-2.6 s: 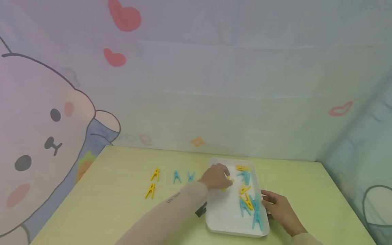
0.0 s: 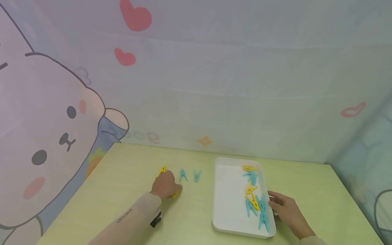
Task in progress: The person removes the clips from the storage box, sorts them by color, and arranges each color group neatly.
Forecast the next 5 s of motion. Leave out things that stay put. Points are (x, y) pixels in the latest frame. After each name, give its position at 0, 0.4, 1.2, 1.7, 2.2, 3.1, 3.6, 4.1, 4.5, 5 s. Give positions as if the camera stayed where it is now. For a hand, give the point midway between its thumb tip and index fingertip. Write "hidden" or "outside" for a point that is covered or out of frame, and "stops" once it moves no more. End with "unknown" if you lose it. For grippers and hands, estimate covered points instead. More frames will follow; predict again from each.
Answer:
blue clothespin: (250, 208) (250, 208) (250, 208) (250, 208) (250, 213) (247, 211) (244, 209) (237, 201) (229, 187) (211, 174)
left hand: (175, 183) (182, 179) (228, 184) (240, 194) (246, 199) (246, 200) (242, 198) (232, 189) (226, 180) (208, 167)

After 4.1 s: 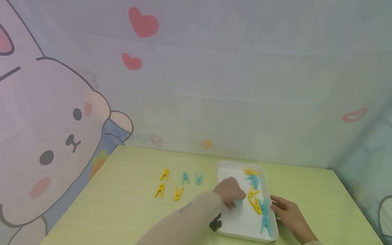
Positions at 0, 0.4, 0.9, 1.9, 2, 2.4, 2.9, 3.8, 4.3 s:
blue clothespin: (239, 203) (231, 190) (213, 176) (179, 177) (179, 177) (180, 178) hidden hidden (177, 176)
left hand: (234, 192) (228, 182) (210, 169) (176, 168) (175, 168) (178, 169) (178, 170) (196, 170) (224, 175)

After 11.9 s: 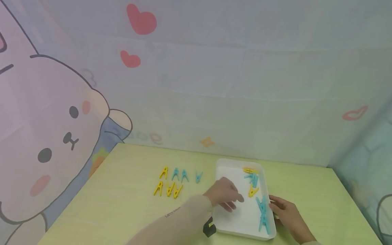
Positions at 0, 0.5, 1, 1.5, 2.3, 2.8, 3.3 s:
blue clothespin: (264, 223) (264, 223) (265, 226) (264, 228) (259, 223) (254, 216) (245, 205)
left hand: (236, 194) (252, 208) (257, 212) (258, 213) (255, 211) (249, 202) (241, 195)

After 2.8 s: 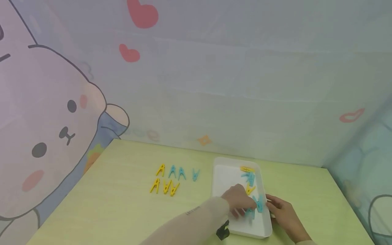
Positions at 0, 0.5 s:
blue clothespin: (250, 214) (242, 203)
left hand: (245, 200) (238, 194)

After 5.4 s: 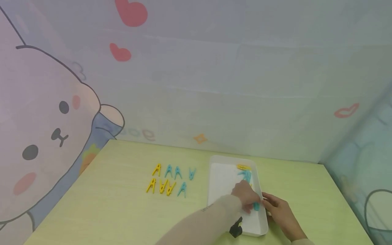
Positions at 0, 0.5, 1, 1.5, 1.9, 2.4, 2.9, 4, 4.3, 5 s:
blue clothespin: (256, 205) (256, 206) (252, 203) (246, 196) (235, 187) (215, 184) (184, 189) (146, 204) stops
left hand: (250, 194) (250, 196) (245, 192) (241, 187) (232, 180) (213, 176) (185, 179) (148, 193) (147, 194) (155, 180)

